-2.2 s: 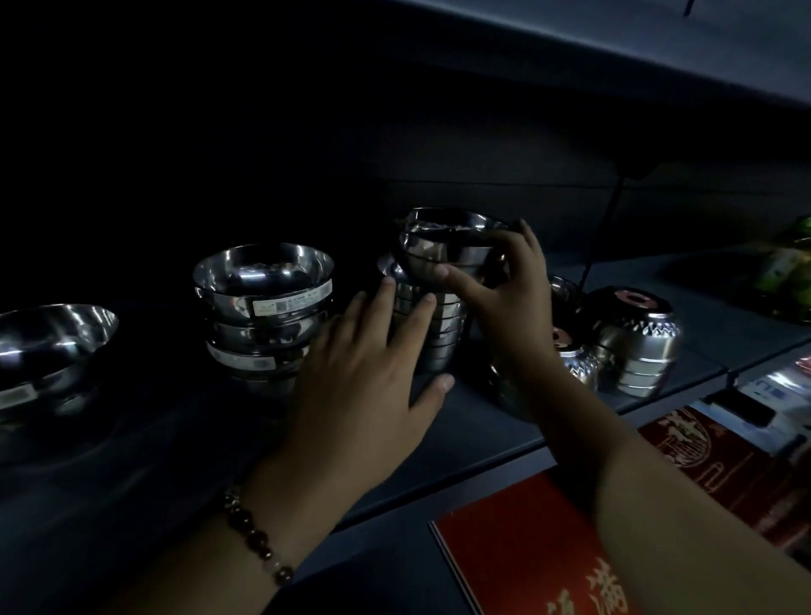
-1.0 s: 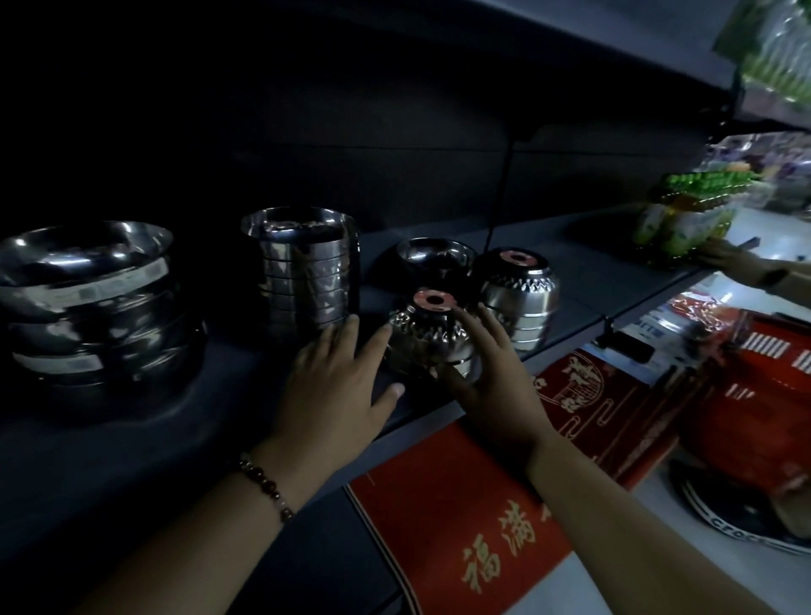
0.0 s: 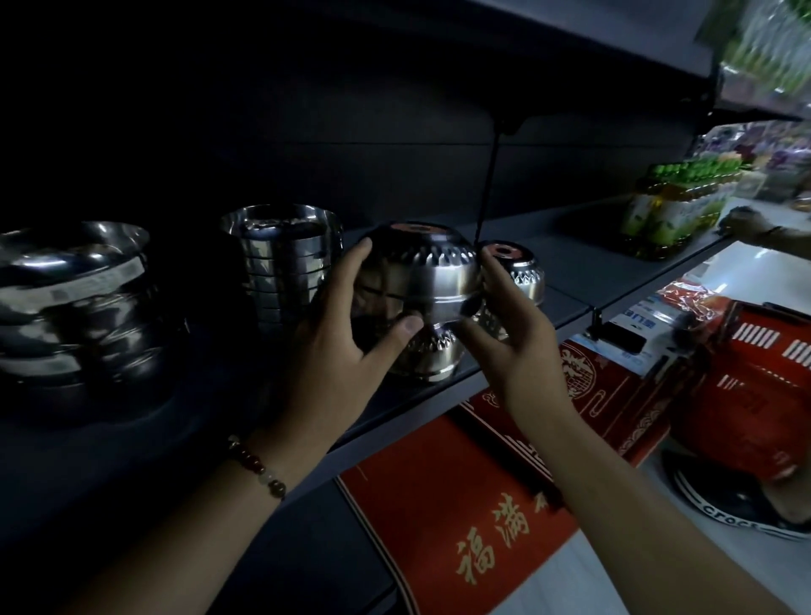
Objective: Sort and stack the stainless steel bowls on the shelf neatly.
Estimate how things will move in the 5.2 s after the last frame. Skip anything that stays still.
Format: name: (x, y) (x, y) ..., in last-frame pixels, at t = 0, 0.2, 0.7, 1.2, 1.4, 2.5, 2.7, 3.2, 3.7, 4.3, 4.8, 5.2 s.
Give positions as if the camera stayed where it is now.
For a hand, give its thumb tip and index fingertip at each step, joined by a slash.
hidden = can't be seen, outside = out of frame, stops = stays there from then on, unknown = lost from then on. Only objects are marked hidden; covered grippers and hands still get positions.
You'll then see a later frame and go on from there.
small steel bowl: (418, 271) (422, 276) (371, 340) (275, 352) (256, 348) (287, 206) (281, 211) stops
small steel bowl: (428, 354) (428, 354) (428, 354) (428, 354) (428, 354) (428, 354) (428, 354) (428, 354) (428, 354) (418, 327) (418, 286) (461, 330)
left hand: (415, 315)/(366, 239) (416, 325)/(370, 233) (367, 447)/(332, 294) (232, 393)/(220, 305) (212, 390)/(166, 272) (239, 352)/(228, 268) (240, 348)/(226, 264) (279, 349)/(266, 272) (363, 370)/(356, 308) (419, 369)/(386, 296) (388, 323)/(345, 255) (427, 425)/(416, 311)
right hand: (455, 319)/(486, 247) (481, 290)/(486, 260) (431, 304)/(420, 350) (291, 405)/(311, 281) (264, 395)/(289, 307) (260, 231)/(287, 203) (270, 245)/(289, 217) (293, 286)/(304, 201) (403, 366)/(410, 300) (427, 382)/(453, 294) (460, 331)/(471, 244) (494, 298)/(484, 330)

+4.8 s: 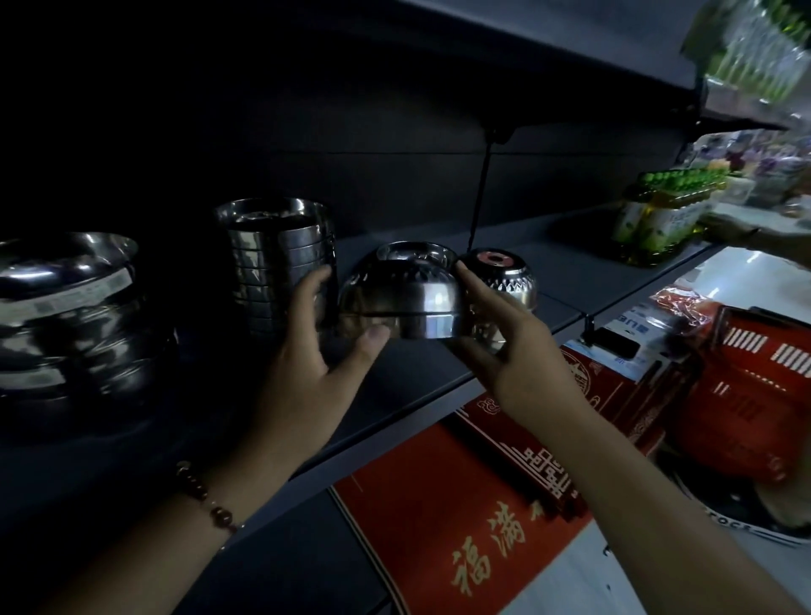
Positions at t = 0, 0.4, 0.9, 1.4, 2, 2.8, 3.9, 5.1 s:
small steel bowl: (403, 299) (440, 335) (363, 343) (323, 338) (320, 207) (280, 208) (266, 207) (266, 207)
small steel bowl: (499, 278) (499, 278) (499, 278) (499, 278) (499, 278) (499, 278) (500, 278) (442, 239)
left hand: (378, 333)/(335, 266) (417, 436)/(405, 322) (355, 419)/(316, 308) (282, 382)/(249, 278) (244, 361)/(234, 286) (249, 369)/(242, 292) (498, 325)/(465, 255) (433, 315)/(374, 200)
right hand: (450, 341)/(461, 255) (485, 307)/(476, 339) (436, 299)/(419, 346) (341, 385)/(360, 293) (308, 228)/(340, 192) (273, 250)/(295, 197) (510, 299)/(540, 269) (487, 284)/(482, 254)

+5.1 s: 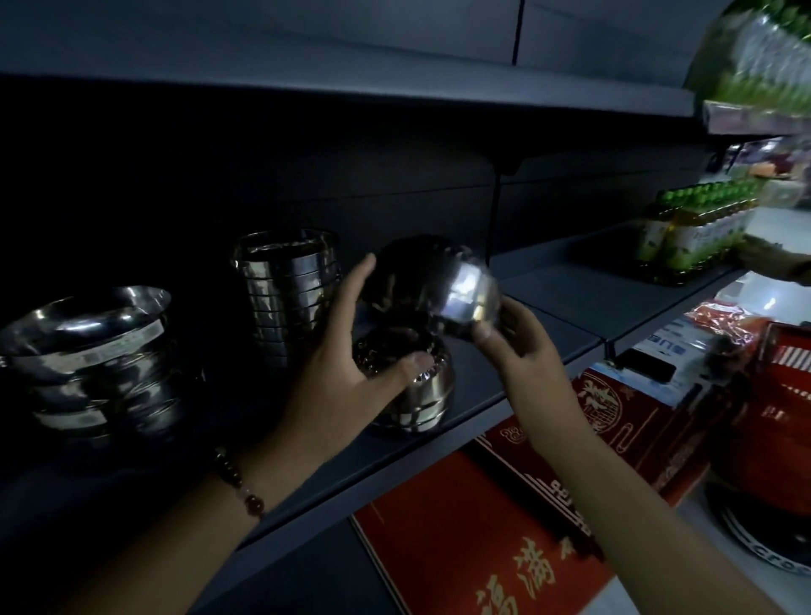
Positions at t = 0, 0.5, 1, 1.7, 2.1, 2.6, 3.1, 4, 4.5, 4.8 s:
small steel bowl: (431, 287) (447, 345) (463, 338) (449, 265) (437, 289) stops
small steel bowl: (408, 374) (408, 374) (408, 374) (408, 374) (408, 374) (402, 347) (402, 340) (483, 385) (467, 376) (464, 383)
left hand: (426, 357)/(369, 253) (440, 433)/(429, 353) (460, 371)/(423, 296) (451, 399)/(414, 318) (446, 395)/(414, 324) (443, 394)/(408, 328) (439, 379)/(404, 312) (407, 322)/(425, 326) (466, 409)/(430, 339) (445, 404)/(424, 334)
right hand: (477, 326)/(479, 293) (534, 324)/(475, 377) (473, 384)/(502, 318) (443, 290)/(469, 269) (437, 309)/(456, 285) (452, 345)/(475, 289) (453, 419)/(481, 356) (533, 387)/(507, 392) (542, 345)/(525, 323) (473, 408)/(494, 347)

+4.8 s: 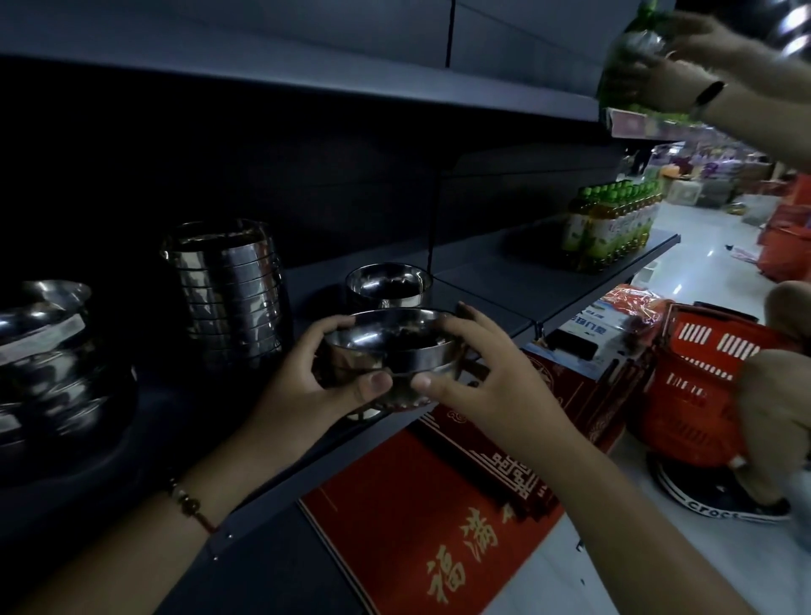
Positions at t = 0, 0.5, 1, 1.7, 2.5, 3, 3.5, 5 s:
small steel bowl: (395, 356) (426, 322) (423, 318) (394, 262) (367, 274) stops
small steel bowl: (366, 412) (366, 412) (366, 412) (366, 412) (366, 412) (346, 370) (341, 356) (366, 372)
left hand: (384, 382)/(364, 319) (376, 384)/(349, 306) (379, 409)/(359, 328) (383, 416)/(367, 331) (381, 408)/(365, 330) (380, 413)/(363, 335) (373, 394)/(336, 309) (358, 393)/(323, 312)
right hand: (409, 382)/(423, 324) (439, 365)/(450, 329) (431, 352)/(442, 322) (399, 282)/(412, 265) (395, 321)/(403, 267) (397, 429)/(403, 361) (402, 402)/(417, 325) (447, 336)/(421, 359)

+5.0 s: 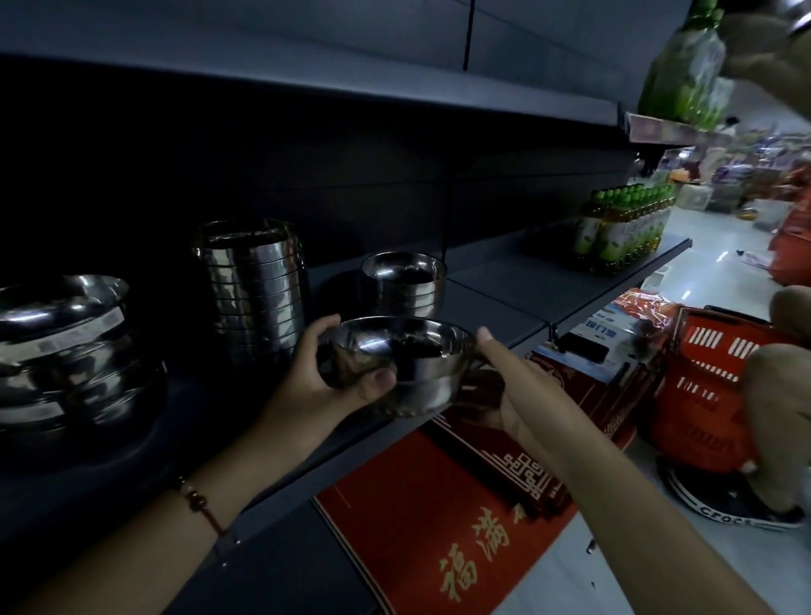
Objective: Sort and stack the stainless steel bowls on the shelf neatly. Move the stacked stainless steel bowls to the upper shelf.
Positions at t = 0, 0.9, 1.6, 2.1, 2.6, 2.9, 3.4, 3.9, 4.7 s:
small steel bowl: (402, 364) (445, 291) (397, 268) (396, 264) (396, 264) (396, 264) hidden hidden hidden
left hand: (391, 384)/(351, 309) (424, 375)/(400, 284) (394, 369)/(378, 298) (354, 412)/(333, 332) outside/(48, 498) outside unknown
right hand: (472, 332)/(444, 356) (440, 324)/(468, 287) (394, 278)/(414, 260) (399, 372)/(409, 311) (214, 554)/(222, 428) outside unknown

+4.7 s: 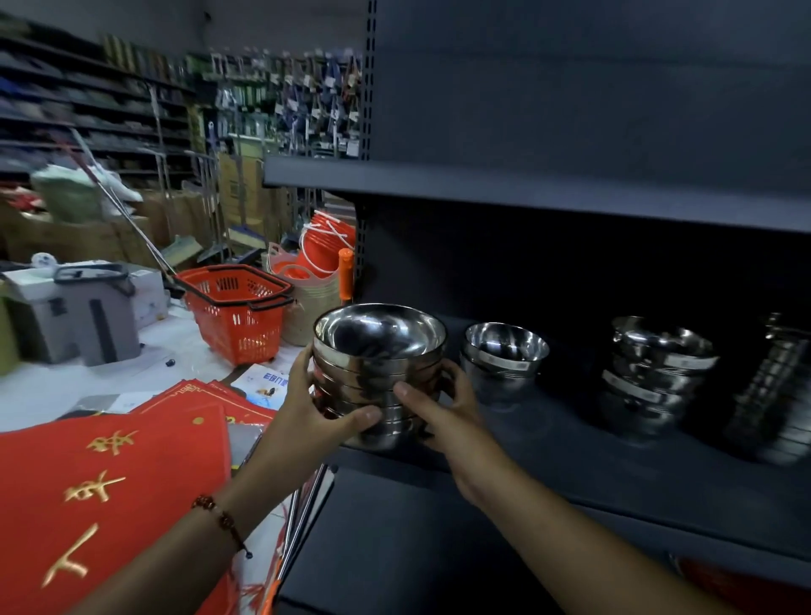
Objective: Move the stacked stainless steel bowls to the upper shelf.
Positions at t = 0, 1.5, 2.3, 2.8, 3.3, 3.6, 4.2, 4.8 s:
stack of large steel bowls: (379, 373) (392, 54) (401, 103) (391, 96) stops
short stack of labelled steel bowls: (503, 361) (503, 361) (503, 361) (503, 361) (503, 361) (503, 361) (503, 358) (500, 387)
left hand: (380, 417)/(335, 336) outside (383, 108)/(341, 55) (441, 359)/(416, 290) (504, 424)/(480, 375) (509, 391)/(489, 345) (510, 378)/(483, 335) (501, 423)/(478, 358)
right hand: (394, 388)/(423, 358) outside (426, 104)/(451, 61) (474, 377)/(469, 296) (519, 438)/(531, 379) (523, 398)/(533, 374) (528, 364)/(526, 355) (529, 414)/(540, 379)

